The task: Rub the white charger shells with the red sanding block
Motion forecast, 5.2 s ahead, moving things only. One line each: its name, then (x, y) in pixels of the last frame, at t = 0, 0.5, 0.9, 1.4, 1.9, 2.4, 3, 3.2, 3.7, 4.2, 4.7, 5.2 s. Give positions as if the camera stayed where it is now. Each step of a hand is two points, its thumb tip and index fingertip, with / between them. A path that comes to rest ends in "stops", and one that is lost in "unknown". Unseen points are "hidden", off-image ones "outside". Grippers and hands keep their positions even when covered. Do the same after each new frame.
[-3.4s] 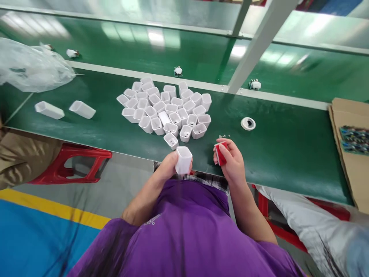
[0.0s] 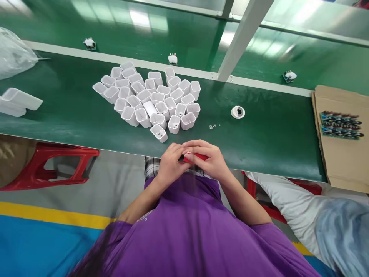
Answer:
red sanding block: (196, 158) (199, 154) (204, 149) (206, 146) (209, 143) (211, 144) (218, 149) (211, 152) (214, 148) (203, 149) (206, 149) (200, 144)
white charger shell: (187, 156) (192, 154) (196, 151) (198, 151) (202, 151) (204, 153) (203, 152) (201, 154) (194, 149) (191, 146) (193, 147) (191, 155)
left hand: (192, 154)/(192, 153) (198, 153)/(196, 147) (202, 153)/(200, 142) (202, 151)/(202, 143) (204, 150)/(203, 145) (206, 155)/(206, 146) (198, 155)/(204, 147) (198, 155)/(203, 148) (193, 151)/(195, 139) (200, 159)/(187, 142) (188, 147)/(197, 146) (185, 143)/(194, 162)
right hand: (185, 155)/(182, 156) (195, 150)/(192, 149) (203, 141)/(202, 143) (209, 139)/(207, 143) (210, 131)/(208, 138) (213, 131)/(213, 139) (221, 132)/(219, 142) (205, 146)/(210, 150) (216, 134)/(214, 140) (196, 147)/(198, 148) (203, 136)/(202, 143) (196, 136)/(201, 142)

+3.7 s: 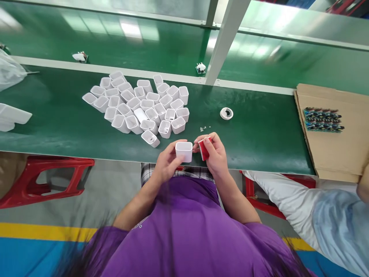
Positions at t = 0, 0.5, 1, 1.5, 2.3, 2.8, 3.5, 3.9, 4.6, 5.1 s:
red sanding block: (204, 149) (193, 151) (195, 151) (190, 146) (200, 145) (198, 150) (194, 150) (199, 148) (209, 146) (207, 142)
white charger shell: (184, 152) (180, 149) (183, 149) (181, 157) (191, 166) (169, 167) (8, 116) (36, 118) stops
white charger shell: (89, 99) (89, 99) (89, 99) (89, 99) (89, 99) (89, 99) (89, 99) (89, 99) (69, 103) (195, 159)
left hand: (184, 154)/(187, 142) (191, 161)/(179, 146) (179, 151)/(189, 148) (176, 146)/(187, 165) (193, 179)/(197, 161) (178, 183)/(171, 163) (37, 118)/outside (114, 105)/(80, 89) (88, 95)/(62, 99) (193, 163)/(194, 155)
right hand: (205, 136)/(204, 142) (185, 149)/(189, 151) (191, 139)/(192, 145) (185, 139)/(191, 144) (196, 131)/(202, 138) (190, 144)/(195, 147) (184, 143)/(190, 147) (197, 135)/(198, 143) (208, 131)/(203, 139) (204, 134)/(203, 138)

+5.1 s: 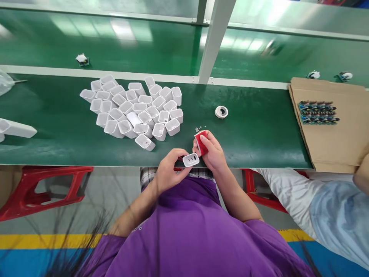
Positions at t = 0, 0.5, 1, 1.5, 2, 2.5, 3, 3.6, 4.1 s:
red sanding block: (202, 143) (201, 142) (200, 141) (199, 141) (201, 143) (201, 143) (197, 157) (181, 157) (180, 155)
left hand: (190, 164)/(190, 156) (196, 157)/(206, 143) (194, 156)/(204, 149) (194, 155)/(205, 149) (193, 162)/(185, 140) (189, 160)/(187, 152) (189, 160)/(188, 151) (187, 159)/(185, 159) (188, 157)/(185, 157)
right hand: (199, 135)/(199, 139) (199, 134)/(198, 138) (198, 134)/(198, 138) (198, 134)/(197, 138) (200, 132)/(199, 137) (199, 134)/(198, 139) (190, 154)/(185, 153) (181, 152)/(174, 152) (182, 150)/(175, 150)

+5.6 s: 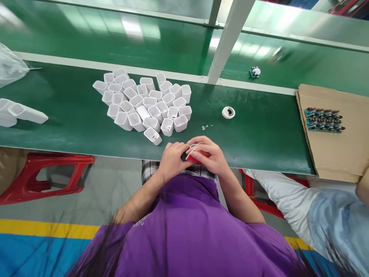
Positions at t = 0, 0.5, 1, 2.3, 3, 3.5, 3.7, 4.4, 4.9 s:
red sanding block: (196, 157) (198, 146) (197, 145) (198, 154) (202, 146) (201, 149) (193, 148) (203, 145) (201, 147)
white charger shell: (190, 152) (194, 153) (195, 153) (190, 155) (194, 155) (193, 156) (191, 155) (189, 157) (180, 149)
left hand: (194, 157)/(191, 151) (198, 153)/(191, 151) (200, 154)/(190, 154) (196, 152)/(193, 148) (199, 153)/(194, 148) (199, 153)/(192, 150) (199, 153)/(189, 151) (189, 153)/(195, 147) (190, 153)/(178, 137)
right hand: (191, 148)/(186, 149) (194, 138)/(189, 142) (191, 137)/(187, 142) (194, 148)/(187, 148) (196, 136)/(190, 142) (191, 138)/(186, 143) (186, 141)/(183, 147) (202, 135)/(197, 139) (198, 139)/(194, 142)

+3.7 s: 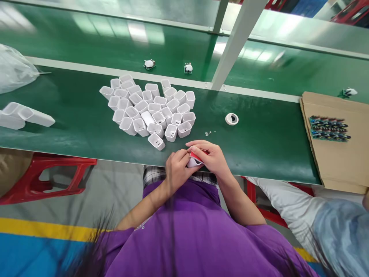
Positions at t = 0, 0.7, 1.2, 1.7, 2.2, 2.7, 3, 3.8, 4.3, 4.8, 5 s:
red sanding block: (197, 156) (207, 153) (205, 155) (202, 155) (202, 153) (201, 153) (206, 152) (208, 151) (206, 154) (200, 149) (196, 152)
white charger shell: (194, 162) (192, 164) (184, 157) (82, 129) (33, 115) (39, 114) stops
white charger shell: (119, 116) (119, 116) (119, 116) (119, 116) (119, 116) (121, 119) (101, 126) (192, 156) stops
left hand: (202, 160)/(193, 158) (193, 161)/(199, 156) (194, 162)/(182, 145) (87, 128)/(76, 127) (49, 111)/(31, 105) (122, 127)/(122, 114) (107, 130)/(105, 129) (188, 163)/(188, 148) (194, 160)/(192, 151) (194, 161)/(193, 153) (193, 162)/(193, 154)
right hand: (191, 149)/(187, 154) (206, 143)/(201, 146) (202, 146)/(198, 149) (197, 149)/(195, 150) (196, 149)/(195, 148) (198, 147)/(195, 146) (199, 149)/(194, 145) (202, 148)/(197, 144) (200, 149)/(192, 146) (196, 140)/(190, 145) (190, 145)/(186, 148)

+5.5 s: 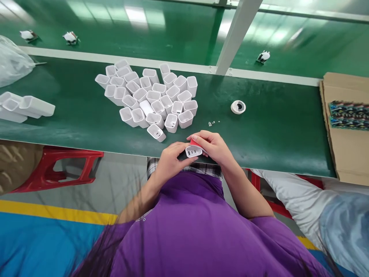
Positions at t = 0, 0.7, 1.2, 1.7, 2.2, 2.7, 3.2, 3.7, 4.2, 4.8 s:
red sanding block: (196, 142) (194, 141) (202, 150) (189, 148) (191, 142) (191, 149) (192, 150) (192, 150) (187, 149) (190, 151)
white charger shell: (194, 152) (195, 152) (187, 153) (180, 149) (183, 150) (183, 152) (183, 152) (183, 155) stops
left hand: (196, 155)/(196, 148) (197, 155)/(195, 148) (190, 158)/(189, 142) (183, 153)/(186, 138) (191, 156)/(187, 143) (192, 158)/(188, 148) (193, 158)/(189, 152) (191, 155)/(187, 153) (194, 160)/(188, 159) (191, 159)/(187, 156)
right hand: (191, 136)/(187, 141) (193, 132)/(189, 137) (202, 140)/(193, 142) (185, 142)/(178, 140) (188, 132)/(189, 143) (182, 142)/(190, 151) (182, 146)/(190, 151) (186, 136)/(190, 146) (176, 141)/(186, 149) (181, 147)/(189, 152)

